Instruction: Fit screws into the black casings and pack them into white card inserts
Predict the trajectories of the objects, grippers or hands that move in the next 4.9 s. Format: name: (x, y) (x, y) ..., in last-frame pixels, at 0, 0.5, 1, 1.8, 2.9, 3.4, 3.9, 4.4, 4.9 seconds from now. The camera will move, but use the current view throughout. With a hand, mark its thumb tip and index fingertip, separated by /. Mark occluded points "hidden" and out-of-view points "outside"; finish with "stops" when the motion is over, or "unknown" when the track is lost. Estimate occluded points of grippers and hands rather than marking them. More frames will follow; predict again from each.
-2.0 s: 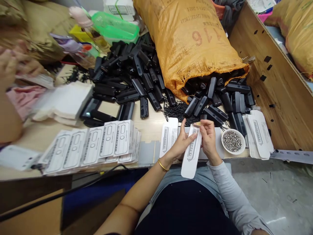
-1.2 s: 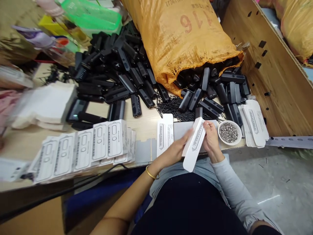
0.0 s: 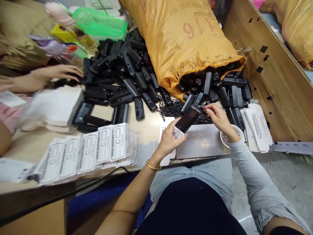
white printed card box: (179, 132) (183, 123) (193, 122) (189, 126) (95, 145) stops
black plastic casing: (187, 120) (182, 125) (191, 126) hidden hidden hidden hidden hidden hidden
left hand: (187, 135)/(183, 119) (190, 129)/(179, 112) (199, 130)/(190, 111) (202, 128)/(189, 112) (156, 121)/(147, 109) (185, 112)/(183, 103) (186, 111)/(184, 105) (184, 110)/(186, 107) (201, 110)/(197, 103)
right hand: (205, 110)/(202, 110) (210, 116)/(210, 116) (202, 119)/(201, 113) (198, 126)/(196, 123) (205, 120)/(204, 120) (262, 134)/(262, 136) (219, 115)/(218, 116) (215, 121)/(214, 122) (226, 133)/(226, 133)

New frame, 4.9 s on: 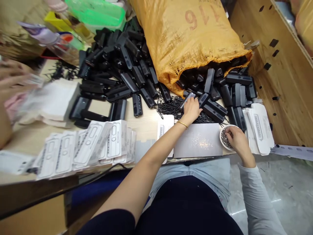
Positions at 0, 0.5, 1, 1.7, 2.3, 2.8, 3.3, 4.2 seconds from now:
white printed card box: (165, 131) (165, 131) (165, 131) (165, 131) (165, 131) (165, 131) (165, 131) (176, 145)
black plastic casing: (202, 101) (200, 115) (188, 123) (190, 123) (193, 123) (200, 135) (192, 122) hidden
left hand: (201, 109)/(197, 102) (198, 122)/(194, 113) (176, 112)/(184, 112) (179, 114)/(185, 113) (186, 116)/(186, 115) (198, 137)/(194, 128) (197, 117)/(192, 113) (175, 134)/(185, 131)
right hand: (227, 133)/(226, 134) (220, 125)/(222, 124) (205, 133)/(204, 133) (206, 131)/(204, 132) (209, 133)/(207, 134) (223, 131)/(223, 127) (219, 127)/(218, 127) (178, 118)/(180, 121)

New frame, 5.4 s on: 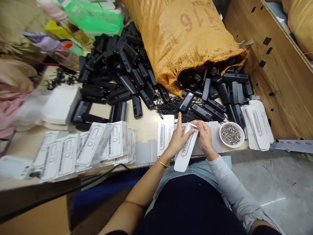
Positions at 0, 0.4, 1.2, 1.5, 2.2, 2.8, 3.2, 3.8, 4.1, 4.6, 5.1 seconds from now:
white printed card box: (90, 144) (90, 144) (90, 144) (90, 144) (90, 144) (90, 144) (90, 144) (90, 144) (90, 144) (75, 158) (73, 155)
white printed card box: (186, 148) (188, 148) (183, 122) (181, 121) (178, 122) (193, 122) (197, 125) (188, 122) (186, 123) (116, 142) (115, 140)
black plastic casing: (201, 112) (201, 112) (201, 112) (194, 110) (166, 122) hidden hidden hidden hidden hidden hidden
left hand: (196, 131)/(180, 114) (196, 132)/(181, 115) (186, 130)/(177, 116) (184, 128)/(175, 115) (185, 128)/(175, 112) (192, 129)/(192, 108) (198, 133)/(196, 116) (197, 127)/(181, 109) (195, 126)/(184, 112) (121, 137)/(98, 129) unknown
right hand: (198, 122)/(193, 124) (197, 123)/(194, 124) (204, 115)/(206, 113) (205, 114)/(204, 110) (203, 116)/(203, 116) (210, 121)/(210, 125) (196, 119)/(199, 111) (192, 120)/(190, 115) (191, 126)/(187, 119) (207, 119)/(209, 113) (231, 123)/(230, 121)

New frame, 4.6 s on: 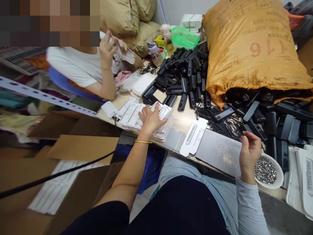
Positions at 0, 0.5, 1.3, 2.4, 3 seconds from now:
white printed card box: (143, 117) (144, 115) (146, 111) stops
black plastic casing: (224, 115) (224, 115) (224, 114) (219, 130) (219, 132)
right hand: (244, 137)/(247, 133) (270, 155)/(268, 153) (258, 161)/(258, 162) (244, 143)/(243, 143) (234, 142)/(233, 142)

